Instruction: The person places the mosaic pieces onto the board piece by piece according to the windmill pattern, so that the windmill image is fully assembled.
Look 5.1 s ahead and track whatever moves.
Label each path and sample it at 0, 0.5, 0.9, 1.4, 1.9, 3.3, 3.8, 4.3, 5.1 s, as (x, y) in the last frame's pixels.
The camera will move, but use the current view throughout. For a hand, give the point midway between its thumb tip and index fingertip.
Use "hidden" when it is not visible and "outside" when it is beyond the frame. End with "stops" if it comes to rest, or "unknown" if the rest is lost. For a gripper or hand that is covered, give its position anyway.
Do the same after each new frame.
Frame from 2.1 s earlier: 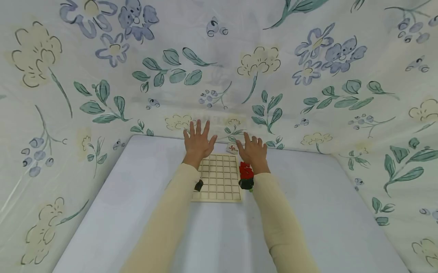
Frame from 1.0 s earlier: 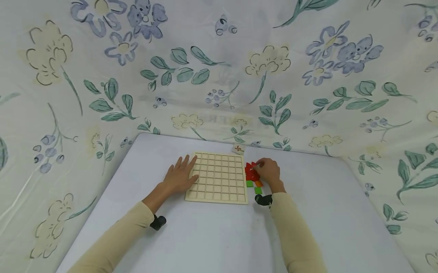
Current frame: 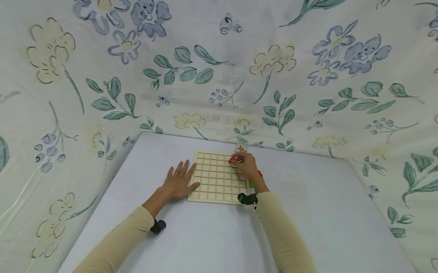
red quarter-circle mosaic piece: (232, 161) (224, 162) stops
red quarter-circle mosaic piece: hidden hidden hidden hidden hidden hidden hidden (251, 172) (241, 165)
right hand: (227, 159) (219, 160) (216, 161) (215, 163) (217, 163) (247, 166) (243, 167) (245, 172) (235, 163)

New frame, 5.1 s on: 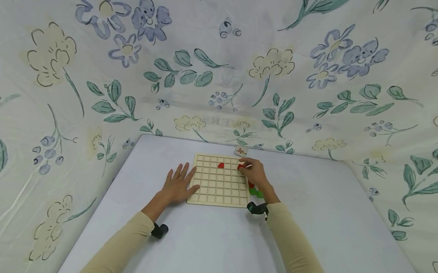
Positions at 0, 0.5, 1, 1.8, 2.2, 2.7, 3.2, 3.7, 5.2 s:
red quarter-circle mosaic piece: (241, 167) (229, 168) (223, 170) stops
right hand: (235, 165) (225, 168) (218, 169) (216, 172) (220, 171) (238, 174) (251, 176) (253, 175) (247, 177)

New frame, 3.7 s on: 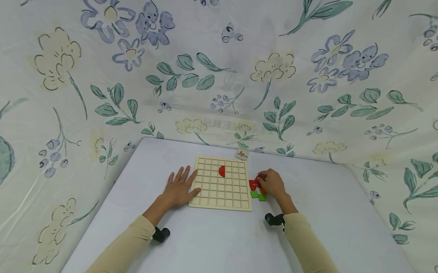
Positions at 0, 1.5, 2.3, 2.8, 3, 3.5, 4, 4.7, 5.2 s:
red quarter-circle mosaic piece: (257, 182) (252, 179) (254, 182) (245, 175) (241, 174) (234, 172) (230, 172) stops
right hand: (254, 177) (248, 180) (247, 182) (240, 172) (236, 172) (228, 170) (224, 170) (222, 172) (223, 174)

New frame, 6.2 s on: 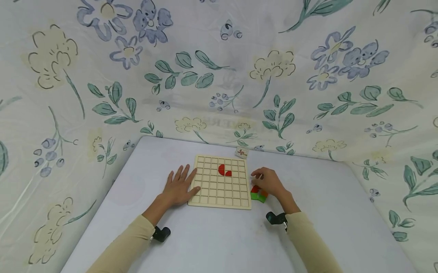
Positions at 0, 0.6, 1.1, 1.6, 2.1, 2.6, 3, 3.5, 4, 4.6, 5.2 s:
red quarter-circle mosaic piece: hidden (261, 185) (264, 185) (262, 184) (254, 184) (252, 186) (253, 184) (247, 174) (239, 172) (234, 174) (235, 174)
right hand: (247, 179) (254, 186) (253, 187) (254, 185) (251, 185) (246, 185) (248, 186) (242, 175) (234, 173) (231, 174) (235, 173)

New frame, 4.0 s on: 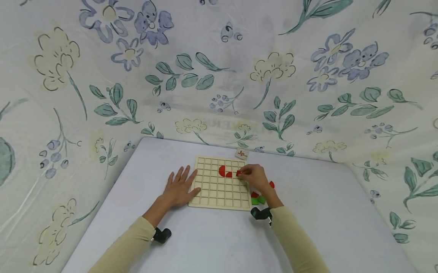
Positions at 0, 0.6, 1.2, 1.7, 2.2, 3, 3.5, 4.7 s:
red quarter-circle mosaic piece: (255, 195) (255, 195) (255, 195) (255, 195) (255, 193) (256, 191) (252, 184) (224, 180)
right hand: (234, 174) (231, 175) (236, 174) (246, 186) (247, 194) (250, 193) (247, 185) (220, 178)

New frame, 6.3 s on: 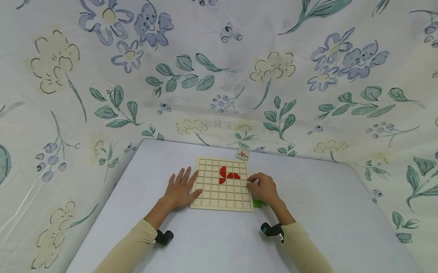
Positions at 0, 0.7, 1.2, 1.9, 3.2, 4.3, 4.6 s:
red quarter-circle mosaic piece: hidden (273, 184) (271, 184) (266, 181) (219, 177) (216, 179) (216, 180)
right hand: (243, 182) (266, 184) (267, 186) (260, 181) (215, 174) (209, 179) (214, 178)

